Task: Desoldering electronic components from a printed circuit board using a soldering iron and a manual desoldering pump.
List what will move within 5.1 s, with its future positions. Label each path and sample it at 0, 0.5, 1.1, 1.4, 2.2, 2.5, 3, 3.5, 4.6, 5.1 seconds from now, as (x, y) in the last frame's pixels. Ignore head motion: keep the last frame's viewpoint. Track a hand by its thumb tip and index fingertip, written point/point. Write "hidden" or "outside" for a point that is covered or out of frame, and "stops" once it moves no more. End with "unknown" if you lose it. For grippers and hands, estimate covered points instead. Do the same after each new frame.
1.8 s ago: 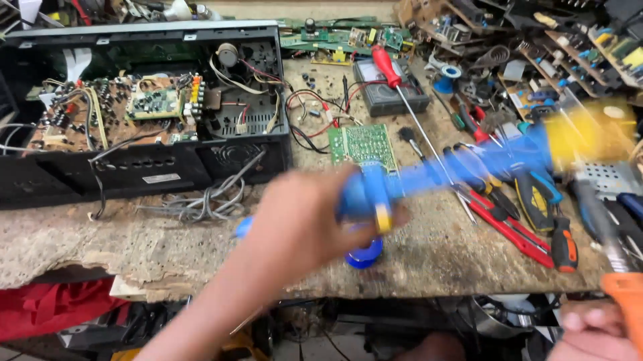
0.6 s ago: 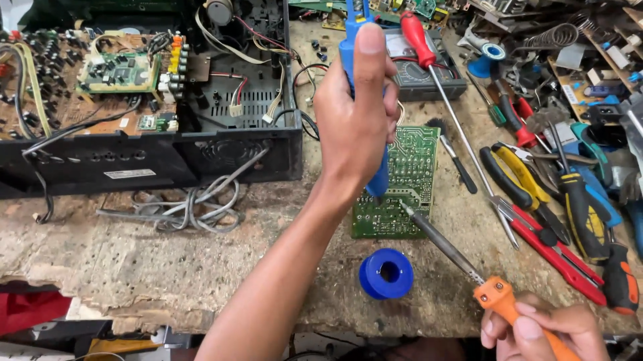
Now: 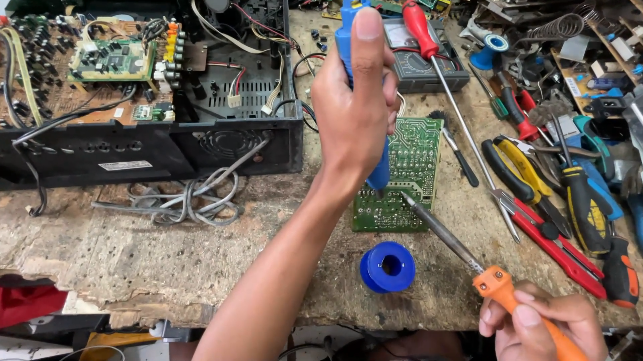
blue desoldering pump: (360, 55) (359, 58) (356, 62) (351, 62) (350, 58) (349, 59) (373, 70) (377, 73) outside outside
orange-handled soldering iron: (491, 282) (486, 283) (480, 281) (476, 284) (470, 289) (471, 288) (472, 287) (471, 289) outside (539, 354)
green printed circuit board: (399, 174) (399, 174) (399, 174) (399, 174) (399, 174) (399, 174) (399, 174) (403, 182) (429, 195) (429, 195)
left hand: (366, 28)/(388, 70) (365, 35)/(386, 73) (361, 38)/(385, 73) (359, 43)/(382, 71) (346, 42)/(378, 71) (328, 43)/(375, 69) (356, 52)/(399, 81) (377, 70)/(404, 94) outside unknown
right hand: (521, 315)/(527, 304) (517, 312)/(521, 305) (512, 311)/(515, 308) (507, 306)/(492, 313) (490, 319)/(487, 312) (493, 320)/(491, 311) (494, 314)/(483, 319) (495, 321)/(494, 315) outside outside

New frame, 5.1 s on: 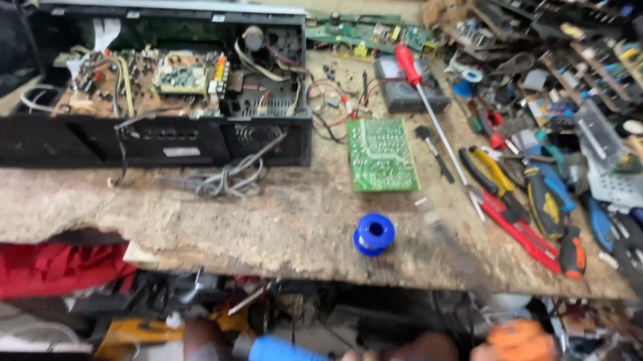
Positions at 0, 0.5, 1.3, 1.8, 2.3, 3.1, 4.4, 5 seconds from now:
blue desoldering pump: (344, 223) (362, 55) (360, 80) (347, 83) (342, 84) (341, 87) (343, 85) (338, 83)
orange-handled soldering iron: (512, 336) (586, 243) (471, 230) (462, 236) (459, 232) (437, 245) (424, 245) (425, 245)
right hand: (494, 345)/(503, 346) (616, 275)/(599, 257) (491, 248)/(499, 238) (483, 249)/(488, 249) (478, 244)/(485, 239) (447, 264)/(450, 255) (423, 264)/(432, 263) (425, 263)/(430, 260)

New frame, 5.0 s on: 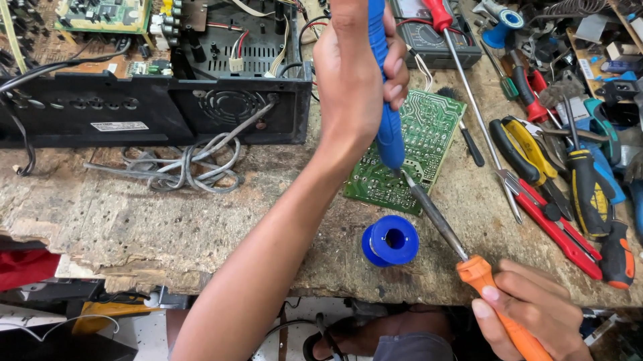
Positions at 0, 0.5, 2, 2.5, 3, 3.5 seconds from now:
blue desoldering pump: (375, 28) (387, 29) outside outside outside (281, 273)
orange-handled soldering iron: (473, 271) (474, 270) outside (502, 332) outside outside
left hand: (345, 2)/(395, 37) (355, 10)/(400, 44) outside unknown
right hand: (473, 296)/(481, 294) (476, 294)/(482, 292) outside (515, 322)/(507, 327) outside outside

